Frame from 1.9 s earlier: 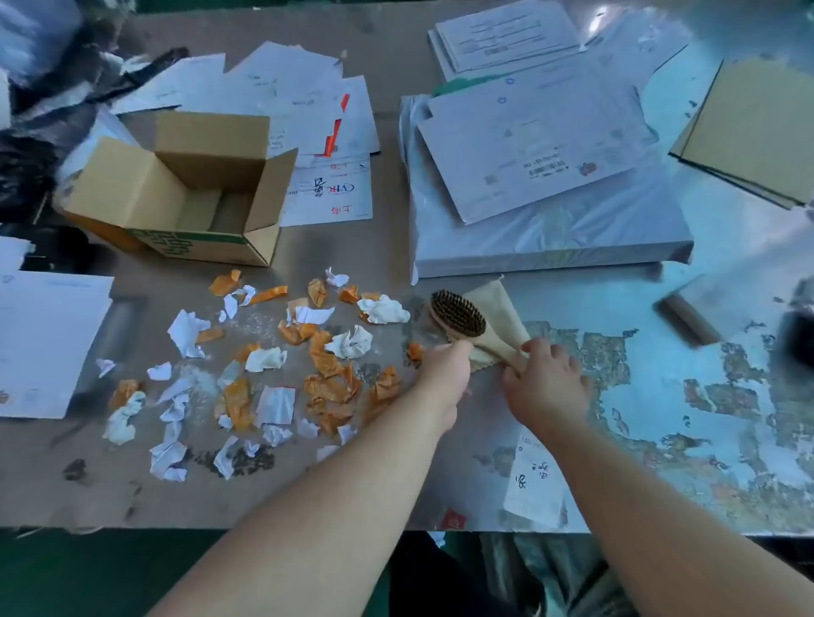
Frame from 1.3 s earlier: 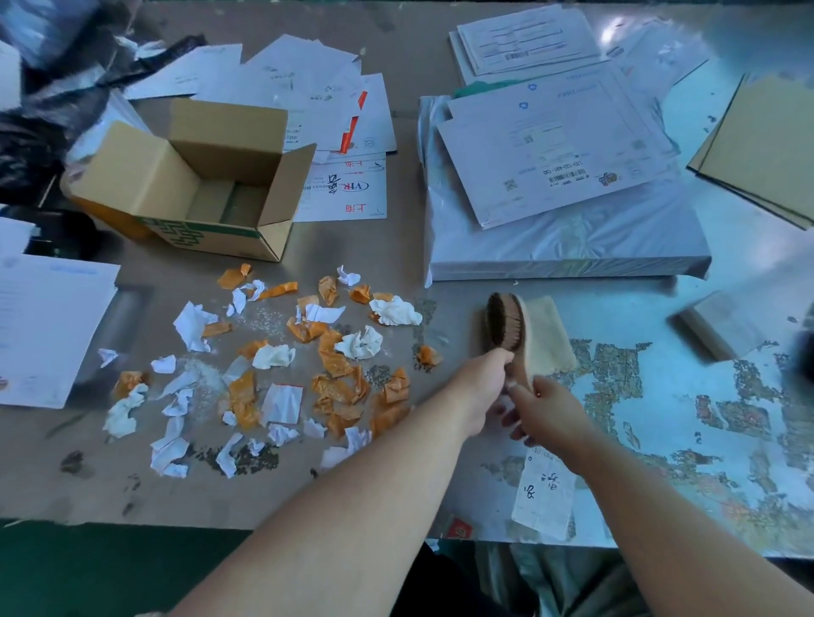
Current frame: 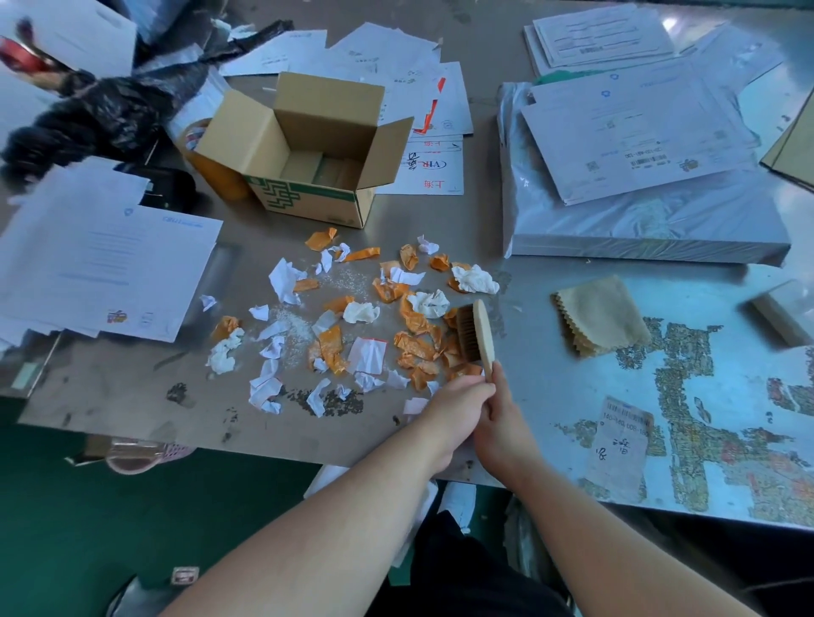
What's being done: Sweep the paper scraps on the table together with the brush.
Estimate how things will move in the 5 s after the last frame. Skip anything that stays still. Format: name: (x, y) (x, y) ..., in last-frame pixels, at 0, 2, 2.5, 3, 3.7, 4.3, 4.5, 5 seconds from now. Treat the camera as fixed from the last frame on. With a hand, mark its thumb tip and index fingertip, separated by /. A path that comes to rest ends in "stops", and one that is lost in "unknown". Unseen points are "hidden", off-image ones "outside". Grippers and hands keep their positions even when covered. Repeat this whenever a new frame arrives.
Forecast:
wooden hairbrush: (481, 343) hidden (492, 335) (496, 264) (471, 310) (461, 278) (459, 247) (446, 254)
white and orange paper scraps: (360, 328) (348, 328) (348, 328) (356, 326) (347, 332) (349, 324) (345, 323) (342, 326)
left hand: (489, 383)/(497, 375) (434, 466)/(445, 447) (496, 413)/(503, 393) (521, 307)/(529, 301) (498, 344)/(514, 349) (461, 332)/(471, 337) (440, 329)/(452, 332) (417, 337)/(434, 341)

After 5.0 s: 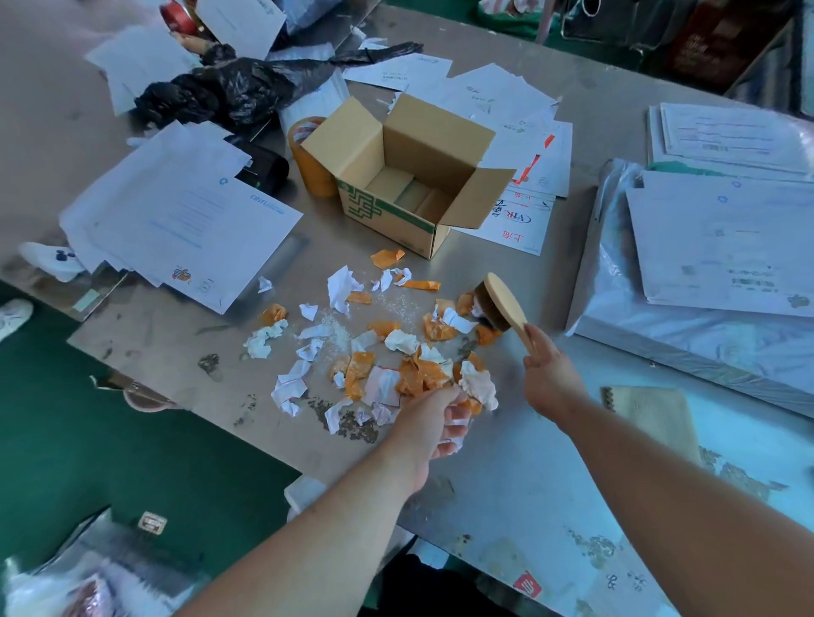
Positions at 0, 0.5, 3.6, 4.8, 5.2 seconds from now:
wooden hairbrush: (507, 313) (491, 349) (365, 312) (348, 315) (315, 296)
white and orange paper scraps: (379, 346) (381, 350) (373, 370) (360, 377) (359, 373)
left hand: (454, 391)/(470, 400) (430, 405)/(445, 413) (231, 381)/(222, 401) (237, 386)/(220, 409) (233, 380)/(215, 410)
right hand: (532, 358)/(524, 323) (519, 406)/(511, 364) (402, 346)/(382, 308) (378, 356)/(370, 314) (340, 335)/(333, 303)

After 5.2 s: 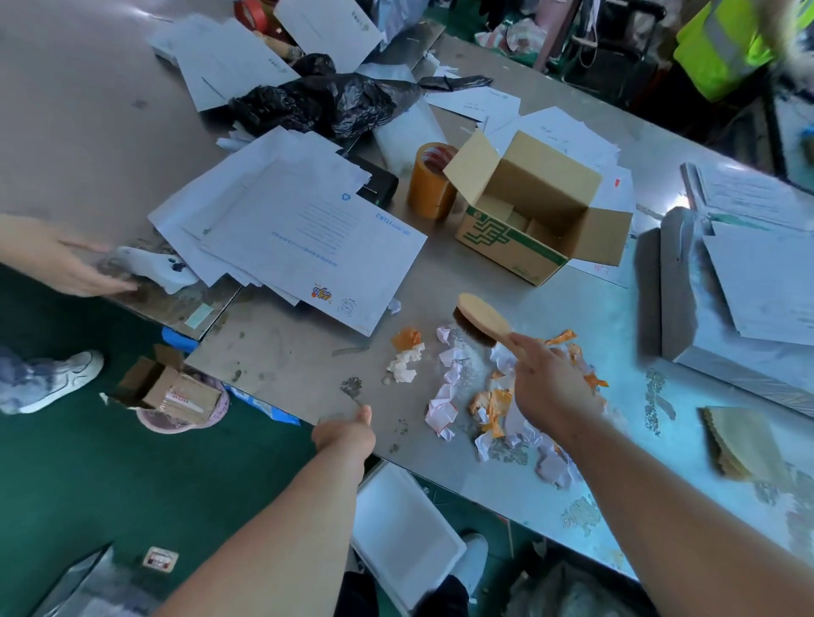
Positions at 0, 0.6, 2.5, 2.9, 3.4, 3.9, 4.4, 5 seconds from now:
wooden hairbrush: (492, 324) (420, 307) (406, 323) (446, 318) (406, 312) (453, 336) (394, 382) (480, 388)
white and orange paper scraps: (502, 397) (534, 387) (536, 401) (542, 401) (539, 405) (542, 402) (530, 401) (532, 396)
right hand: (531, 364)/(509, 332) (452, 347)/(435, 316) (390, 395)/(411, 341) (420, 357)/(446, 328) (396, 378)/(420, 327) (443, 404)/(465, 350) (414, 462)/(413, 397) (497, 483)/(501, 411)

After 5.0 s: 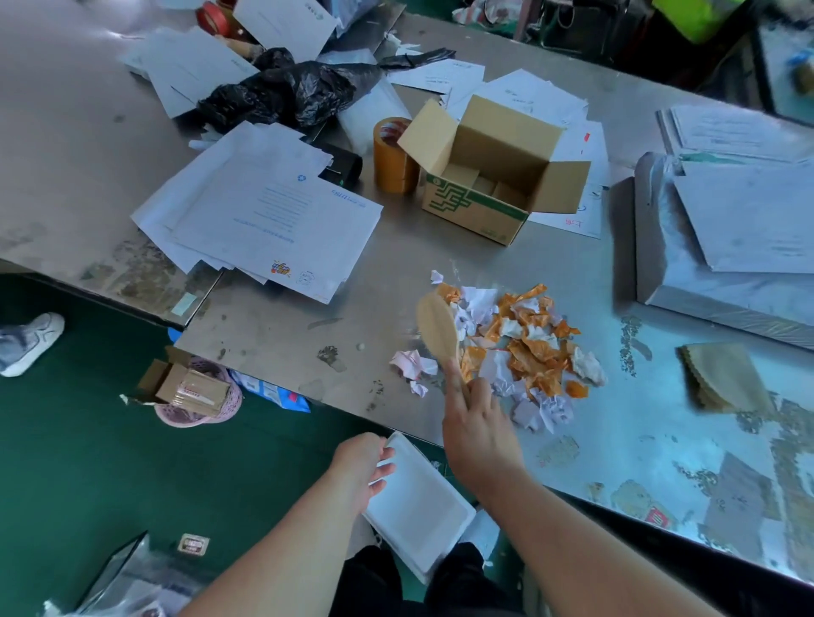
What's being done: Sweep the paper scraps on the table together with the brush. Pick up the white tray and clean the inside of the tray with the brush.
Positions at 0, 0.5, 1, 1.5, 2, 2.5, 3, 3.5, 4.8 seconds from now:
wooden hairbrush: (441, 340) (437, 388) (479, 370) (432, 455) (422, 522) (411, 511) (398, 502) (357, 525) (538, 369)
white foam tray: (416, 506) (416, 506) (416, 506) (416, 506) (416, 506) (416, 506) (407, 495) (370, 529) (431, 512)
white and orange paper scraps: (511, 352) (509, 352) (507, 344) (506, 335) stops
left hand: (376, 453)/(390, 444) (400, 472)/(409, 468) (456, 463)/(470, 460) (441, 508)/(448, 500) (378, 597)/(385, 595) (373, 546)/(374, 553) (390, 527)/(379, 537) (363, 574)/(359, 575) (438, 567)/(426, 565)
right hand: (463, 425)/(462, 359) (477, 455)/(462, 396) (525, 446)/(505, 387) (487, 505)/(459, 466) (441, 544)/(435, 538) (422, 516)/(427, 515) (411, 502)/(408, 498) (381, 532)/(373, 521) (570, 417)/(560, 374)

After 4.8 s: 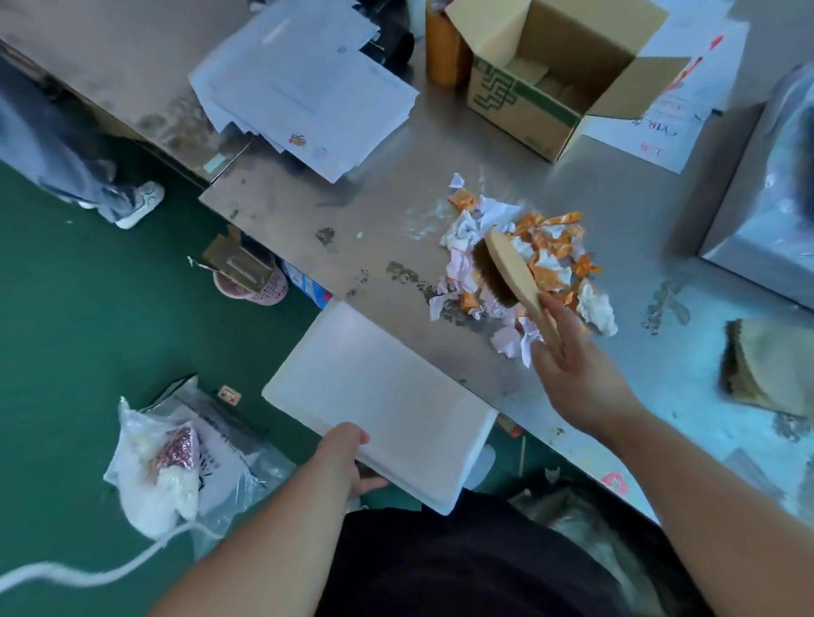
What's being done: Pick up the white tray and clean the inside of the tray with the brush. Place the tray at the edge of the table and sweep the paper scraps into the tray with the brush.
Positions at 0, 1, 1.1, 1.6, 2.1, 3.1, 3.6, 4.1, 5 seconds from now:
wooden hairbrush: (515, 282) (448, 322) (431, 343) (425, 322) (455, 290) (450, 337) (425, 370) (510, 327) (524, 346)
white foam tray: (380, 402) (390, 391) (385, 390) (378, 386) (376, 382) (373, 381) (380, 383) (400, 386) (402, 391)
left hand: (373, 449)/(367, 447) (388, 416)/(389, 421) (386, 414)/(387, 418) (373, 405)/(374, 408) (370, 403)/(370, 405) (379, 397)/(377, 406) (387, 397)/(385, 405) (405, 403)/(404, 412) (412, 404)/(410, 413)
right hand: (534, 340)/(539, 294) (482, 357)/(470, 324) (466, 376)/(454, 341) (456, 372)/(451, 333) (475, 327)/(474, 299) (462, 385)/(470, 346) (447, 415)/(450, 376) (524, 376)/(531, 339) (539, 404)/(544, 364)

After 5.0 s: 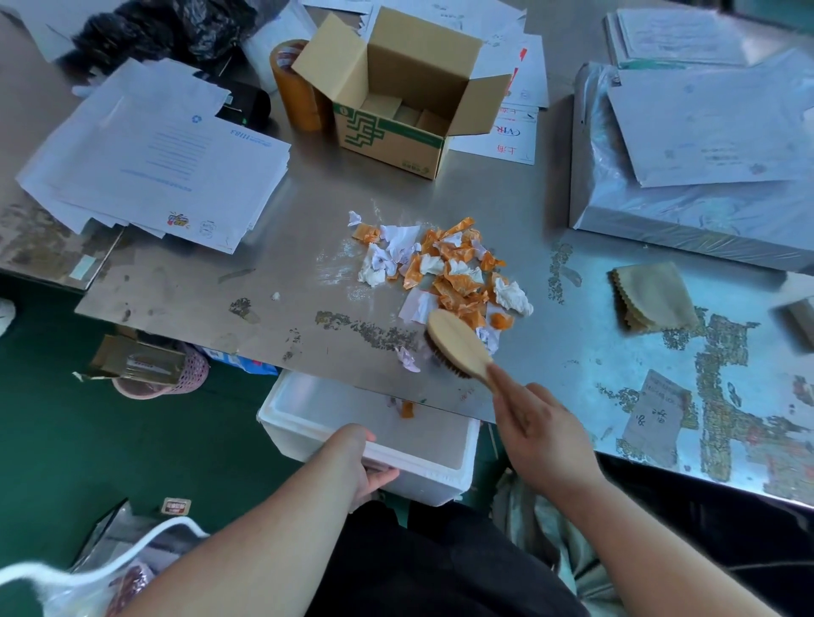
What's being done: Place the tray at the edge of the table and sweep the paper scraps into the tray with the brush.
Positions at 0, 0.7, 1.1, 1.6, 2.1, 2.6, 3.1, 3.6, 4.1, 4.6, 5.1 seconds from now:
wooden hairbrush: (467, 352) (430, 415) (430, 377) (414, 382) (454, 394) (528, 352) (459, 418) (504, 338) (490, 368) (459, 400) (452, 321)
white foam tray: (371, 433) (369, 433) (366, 434) (361, 436) (379, 434) (396, 437) (395, 437) (398, 437) (398, 437) (392, 439) (387, 437)
left hand: (384, 441)/(386, 450) (385, 442)/(381, 450) (380, 444)/(381, 453) (376, 445)/(375, 452) (394, 442)/(392, 451) (412, 443)/(410, 455) (411, 440)/(406, 451) (412, 441)/(410, 452) (411, 441)/(407, 453) (405, 441)/(402, 450) (389, 450)/(386, 454)
right hand: (497, 399)/(489, 362) (466, 451)/(451, 414) (465, 420)/(454, 385) (446, 421)/(433, 388) (489, 437)/(480, 402) (550, 391)/(544, 364) (495, 459)/(483, 418) (533, 379)/(525, 348) (522, 402)/(510, 374) (496, 436)/(482, 406) (484, 356)/(476, 328)

